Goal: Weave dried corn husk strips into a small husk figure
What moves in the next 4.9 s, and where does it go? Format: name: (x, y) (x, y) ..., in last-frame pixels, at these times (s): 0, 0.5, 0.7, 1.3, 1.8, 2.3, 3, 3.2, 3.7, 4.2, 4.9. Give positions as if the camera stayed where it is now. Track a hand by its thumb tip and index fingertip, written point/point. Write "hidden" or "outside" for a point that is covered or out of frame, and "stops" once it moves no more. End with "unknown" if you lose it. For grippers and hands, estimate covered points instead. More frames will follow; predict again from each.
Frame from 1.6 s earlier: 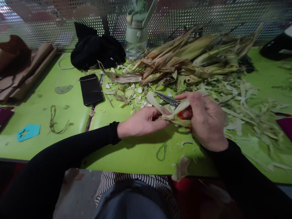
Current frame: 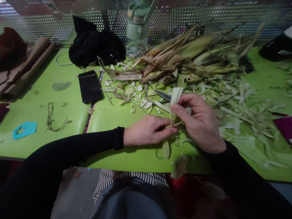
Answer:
knotted pale corn husk strips: (172, 120) (167, 114) (170, 115) (166, 105) (164, 106) (165, 107) (165, 106) (163, 107) (165, 109) (166, 105) (164, 105)
left hand: (179, 130)/(162, 133) (168, 107)/(163, 120) (172, 109)/(161, 123) (161, 105)/(158, 101) (165, 107)/(162, 113) (164, 108)/(162, 112) (168, 102)/(159, 110) (169, 103)/(158, 110) (165, 104)/(159, 113) (164, 95)/(161, 106) (167, 110)/(167, 102)
right hand: (169, 103)/(174, 105) (171, 102)/(174, 108) (179, 98)/(182, 104) (178, 96)/(176, 101) (164, 109)/(165, 113) (164, 110)/(169, 116) (160, 112)/(162, 110) (160, 111)/(162, 105) (161, 112)/(161, 112) (168, 105)/(166, 107) (166, 104)/(167, 111)

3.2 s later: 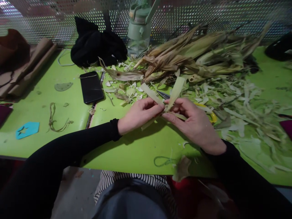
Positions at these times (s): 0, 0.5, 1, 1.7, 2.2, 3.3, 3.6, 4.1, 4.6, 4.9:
knotted pale corn husk strips: (165, 109) (166, 111) (168, 107) (166, 107) (167, 109) (161, 103) (164, 106) (165, 106) (164, 110) (161, 104)
left hand: (171, 105)/(160, 112) (167, 105)/(161, 114) (165, 97)/(162, 108) (169, 112)/(168, 103) (167, 112)/(163, 115) (159, 100)/(169, 102) (171, 106)/(174, 111) (170, 107)/(171, 105) (171, 110)/(171, 109) (162, 106)/(168, 107)
right hand: (161, 113)/(163, 106) (162, 113)/(163, 113) (170, 106)/(168, 108) (168, 105)/(169, 113) (168, 108)/(176, 119) (175, 109)/(173, 119) (157, 115)/(160, 122) (157, 116)/(158, 124) (155, 123)/(163, 133) (166, 106)/(168, 111)

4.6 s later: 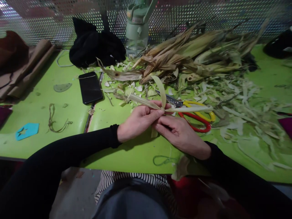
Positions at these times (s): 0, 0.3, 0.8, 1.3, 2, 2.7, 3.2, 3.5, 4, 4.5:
knotted pale corn husk strips: (163, 109) (160, 104) (160, 108) (159, 106) (157, 106) (160, 108) (160, 107) (160, 109) (160, 108) (157, 109)
left hand: (169, 109)/(169, 109) (160, 105)/(167, 106) (162, 107)/(163, 111) (160, 108)/(166, 111) (160, 107)/(162, 108) (161, 108)/(164, 107) (160, 105)/(160, 108) (161, 107)/(163, 108) (159, 107)/(160, 107) (160, 109)/(159, 110)
right hand: (154, 122)/(162, 132) (165, 106)/(167, 110) (164, 109)/(163, 109) (165, 107)/(163, 105) (160, 115)/(160, 117) (165, 108)/(166, 110) (164, 109)/(165, 110) (163, 109)/(165, 109) (163, 111)/(161, 106) (161, 116)/(158, 113)

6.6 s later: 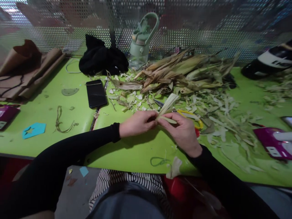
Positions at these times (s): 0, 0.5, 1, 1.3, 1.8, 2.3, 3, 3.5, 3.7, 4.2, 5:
knotted pale corn husk strips: (161, 114) (160, 109) (156, 121) (155, 125) (158, 128) (156, 123) (155, 123) (156, 124) (157, 125) (159, 122) (161, 119)
left hand: (158, 123)/(154, 125) (158, 114)/(158, 119) (157, 122)/(158, 127) (157, 121)/(158, 128) (157, 125)/(160, 131) (154, 120)/(157, 127) (153, 123)/(156, 127) (154, 126)/(160, 129) (154, 127)/(159, 130) (159, 125)/(160, 127) (161, 124)/(162, 125)
right hand: (158, 119)/(159, 119) (160, 114)/(161, 111) (161, 121)/(153, 116) (159, 127)/(150, 122) (161, 125)/(157, 126) (162, 123)/(153, 123) (157, 125)/(154, 125) (159, 124)/(157, 125) (161, 124)/(160, 125) (161, 122)/(161, 120) (164, 119)/(162, 118)

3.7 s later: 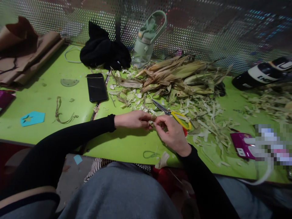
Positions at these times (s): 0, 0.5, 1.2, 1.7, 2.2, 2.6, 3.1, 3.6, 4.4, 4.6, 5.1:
knotted pale corn husk strips: (153, 123) (154, 121) (157, 118) (159, 117) (156, 120) (161, 117) (153, 111) (152, 110) (156, 112) (155, 115) (158, 120)
left hand: (150, 125)/(154, 128) (155, 123)/(155, 125) (156, 123)/(157, 124) (158, 119)/(159, 121) (156, 123)/(159, 104) (156, 126)/(161, 111) (154, 117)/(156, 103) (150, 112)/(152, 116) (159, 120)/(151, 120) (159, 120)/(151, 122) (159, 125)/(152, 125)
right hand: (157, 123)/(156, 124) (157, 121)/(157, 119) (160, 118)/(158, 118) (162, 120)/(161, 116) (149, 127)/(148, 120) (159, 115)/(161, 114) (155, 108)/(150, 110) (154, 107)/(155, 110) (157, 109)/(155, 111) (165, 104)/(161, 110) (156, 110)/(159, 112)

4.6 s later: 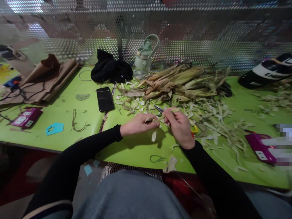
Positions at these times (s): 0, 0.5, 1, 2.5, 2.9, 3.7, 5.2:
knotted pale corn husk strips: (157, 120) (160, 124) (161, 123) (159, 123) (153, 115) (157, 119) (156, 113)
left hand: (161, 124)/(155, 127) (162, 129)/(155, 130) (164, 124)/(157, 131) (161, 125)/(158, 133) (155, 112)/(160, 116) (156, 119)/(156, 123) (159, 114)/(158, 113)
right hand: (164, 109)/(163, 115) (158, 115)/(160, 117) (164, 112)/(160, 117) (160, 113)/(165, 123) (149, 122)/(154, 130) (149, 130)/(158, 138) (157, 116)/(154, 119)

